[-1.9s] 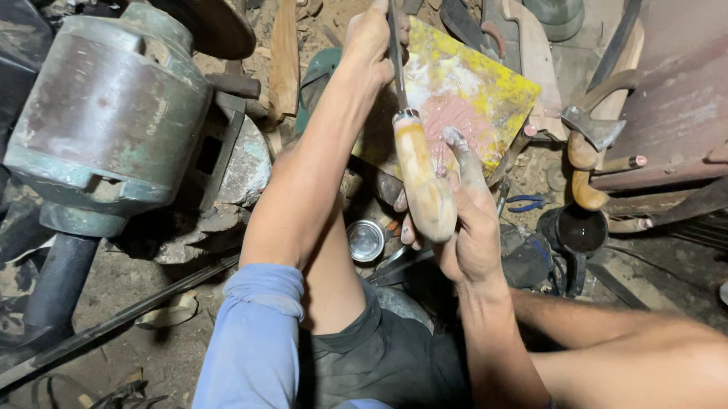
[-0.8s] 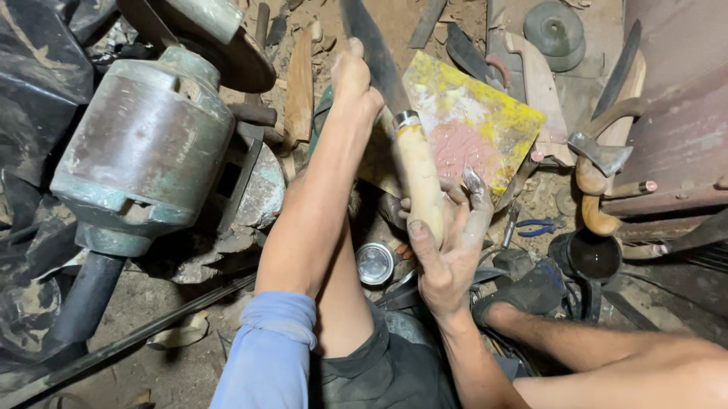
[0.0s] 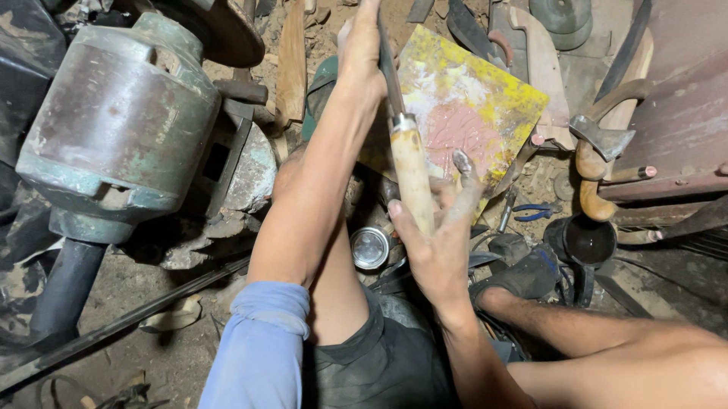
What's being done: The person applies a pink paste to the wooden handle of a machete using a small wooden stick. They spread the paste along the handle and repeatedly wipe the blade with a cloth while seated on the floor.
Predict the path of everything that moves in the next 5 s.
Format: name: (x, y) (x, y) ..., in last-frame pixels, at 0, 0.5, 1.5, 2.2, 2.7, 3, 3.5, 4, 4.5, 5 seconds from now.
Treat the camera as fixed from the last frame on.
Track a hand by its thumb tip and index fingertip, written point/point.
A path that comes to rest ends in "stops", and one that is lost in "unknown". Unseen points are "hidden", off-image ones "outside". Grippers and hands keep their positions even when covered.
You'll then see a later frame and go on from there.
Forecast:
machete with pale wooden handle: (397, 100) (416, 157) (426, 163) (416, 95) (412, 109) (439, 179) (448, 130) (424, 130) (406, 64) (400, 69)
left hand: outside/(379, 17) (429, 8)/outside (462, 19)/(454, 39) (386, 10)/(404, 24) (389, 6)/(402, 19) (491, 81)/(474, 88) (450, 140)/(426, 91) outside outside outside
right hand: (396, 207)/(459, 154) (389, 209)/(404, 186) (392, 219)/(404, 214) (504, 194)/(437, 150) (439, 226)/(465, 148) (403, 183)/(421, 161) (384, 203)/(394, 190) (412, 211)/(405, 166) (488, 194)/(367, 201) (534, 221)/(403, 187)

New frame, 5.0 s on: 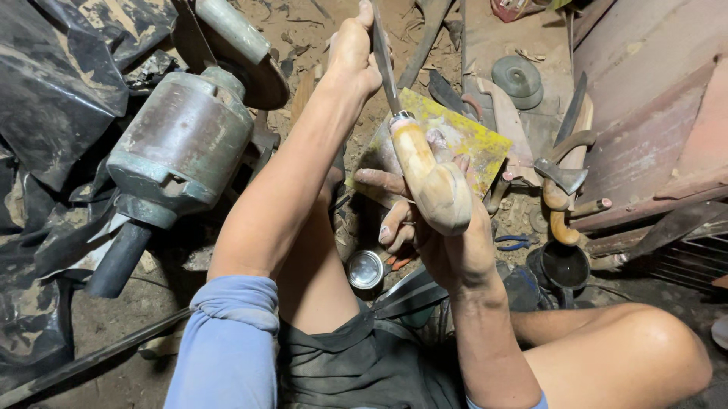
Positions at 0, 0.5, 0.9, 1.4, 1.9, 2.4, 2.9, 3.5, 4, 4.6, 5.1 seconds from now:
machete with pale wooden handle: (392, 97) (403, 120) (414, 132) (444, 167) (420, 185) (394, 170) (384, 138) (390, 69) (384, 77) (376, 138) (376, 140)
left hand: (362, 2)/(378, 25) outside/(374, 3) (379, 10)/(398, 19) (437, 135)/(433, 123) (420, 176)/(421, 173) (385, 120)/(385, 118) (364, 45)/(376, 49) (366, 3)/(373, 13) outside (355, 39)/(360, 41) (392, 137)/(386, 123)
right hand: (472, 163)/(394, 154) (405, 203)/(417, 152) (403, 217)/(423, 153) (401, 199)/(416, 191) (390, 236)/(394, 230) (382, 224)/(402, 193) (366, 212)/(394, 171) (379, 223)/(395, 170) (384, 221)/(452, 136) (375, 221)/(419, 152) (440, 217)/(461, 198)

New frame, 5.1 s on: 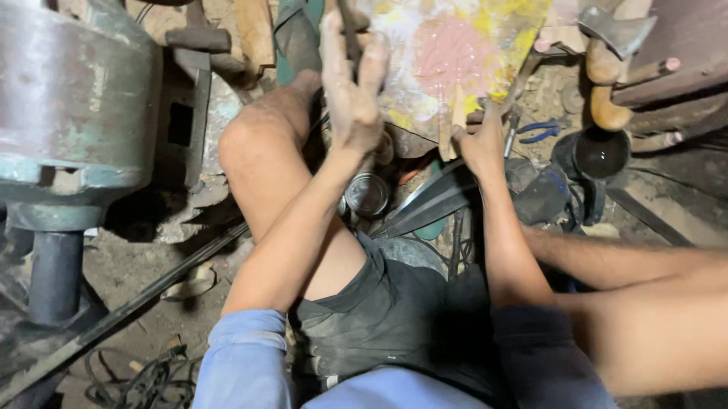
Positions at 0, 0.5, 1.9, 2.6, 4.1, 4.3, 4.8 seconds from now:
machete with pale wooden handle: (354, 51) (364, 48) (351, 48) (337, 46) (379, 113) (378, 116) (376, 122)
thin wooden paste stick: (445, 127) (445, 127) (450, 105) (449, 94) (418, 118) (405, 125) (397, 134)
left hand: (377, 43)/(366, 14) (390, 43)/(374, 14) (371, 32)/(361, 12) (358, 37)/(360, 21) (351, 22)/(352, 4) (349, 25)/(354, 14) (350, 24)/(357, 19)
right hand: (455, 131)/(481, 99) (454, 125)/(483, 95) (455, 126)/(459, 106) (453, 113)/(458, 96) (437, 158)/(438, 132) (424, 167)/(424, 143) (415, 167)/(418, 153)

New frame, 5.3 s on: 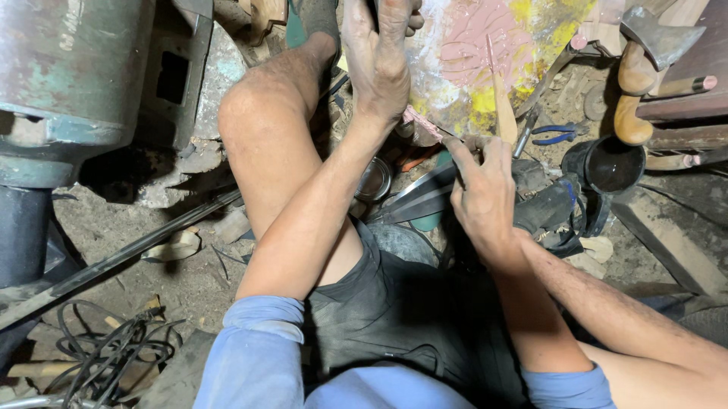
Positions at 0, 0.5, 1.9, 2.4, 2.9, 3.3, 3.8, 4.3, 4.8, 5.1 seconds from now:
machete with pale wooden handle: (406, 123) (405, 121) (409, 117) (410, 115) (408, 117) (410, 118) (408, 88) (426, 106) (445, 125) (442, 94)
thin wooden paste stick: (435, 131) (438, 123) (443, 129) (444, 136) (443, 137) (440, 131) (485, 135) (480, 126) (467, 116) (461, 111)
left hand: (397, 3)/outside outside outside outside (405, 1)/outside outside outside unknown
right hand: (464, 175)/(448, 139) (476, 170)/(456, 131) (491, 149)/(468, 115) (453, 161)/(465, 133) (456, 161)/(463, 133) (478, 162)/(458, 133) (487, 163)/(491, 134) (487, 157)/(497, 134) (492, 140)/(508, 119) (650, 155)/(646, 151)

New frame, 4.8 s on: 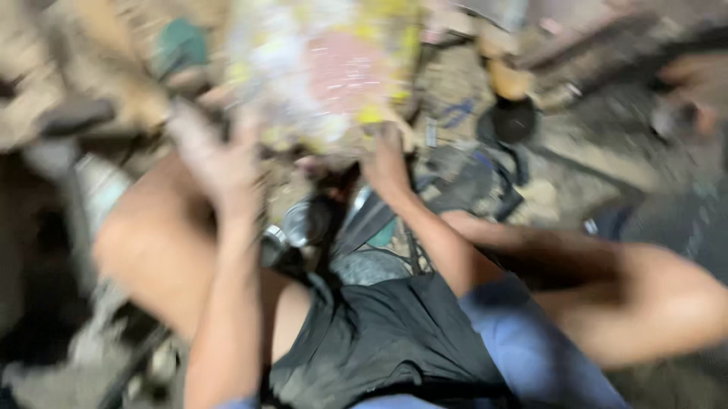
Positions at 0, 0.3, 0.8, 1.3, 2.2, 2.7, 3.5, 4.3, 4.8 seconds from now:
machete with pale wooden handle: (290, 168) (270, 145) (212, 136) (245, 151) (224, 174) (230, 174) (230, 178) (253, 140) (245, 137)
left hand: (257, 95)/(195, 66) (200, 99)/(201, 75) (149, 92)/(170, 76) (161, 62)/(200, 59) (120, 97)/(186, 83) (134, 90)/(191, 80) (136, 87)/(188, 81) (202, 49)/(218, 69) (199, 49)/(213, 65)
right hand: (373, 148)/(376, 125) (511, 106)/(507, 103) (472, 131)/(477, 131) (440, 120)/(450, 112) (283, 199)/(271, 161) (303, 194)/(263, 161) (297, 184)/(249, 152) (298, 195)/(274, 167) (277, 195)/(257, 156)

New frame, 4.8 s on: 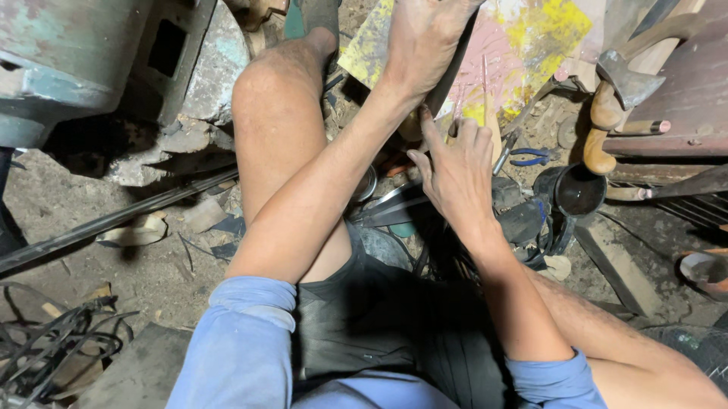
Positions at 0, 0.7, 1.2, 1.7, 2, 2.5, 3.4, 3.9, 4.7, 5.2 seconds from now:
machete with pale wooden handle: (440, 89) (458, 96) (458, 97) (456, 91) (445, 96) (443, 95) (440, 93) (454, 81) (435, 84) (433, 87)
left hand: outside/(463, 7) (503, 12)/outside (500, 7)/outside (496, 16)/outside (453, 8)/(466, 24) (458, 4)/(458, 28) (447, 2)/(449, 15) outside outside/(443, 15) (444, 4)/outside
right hand: (412, 155)/(424, 111) (420, 172)/(432, 131) (424, 174)/(436, 129) (427, 178)/(467, 139) (423, 167)/(455, 122) (419, 156)/(438, 103) (462, 150)/(479, 121) (509, 112)/(513, 86) (447, 146)/(442, 109) (453, 148)/(439, 103)

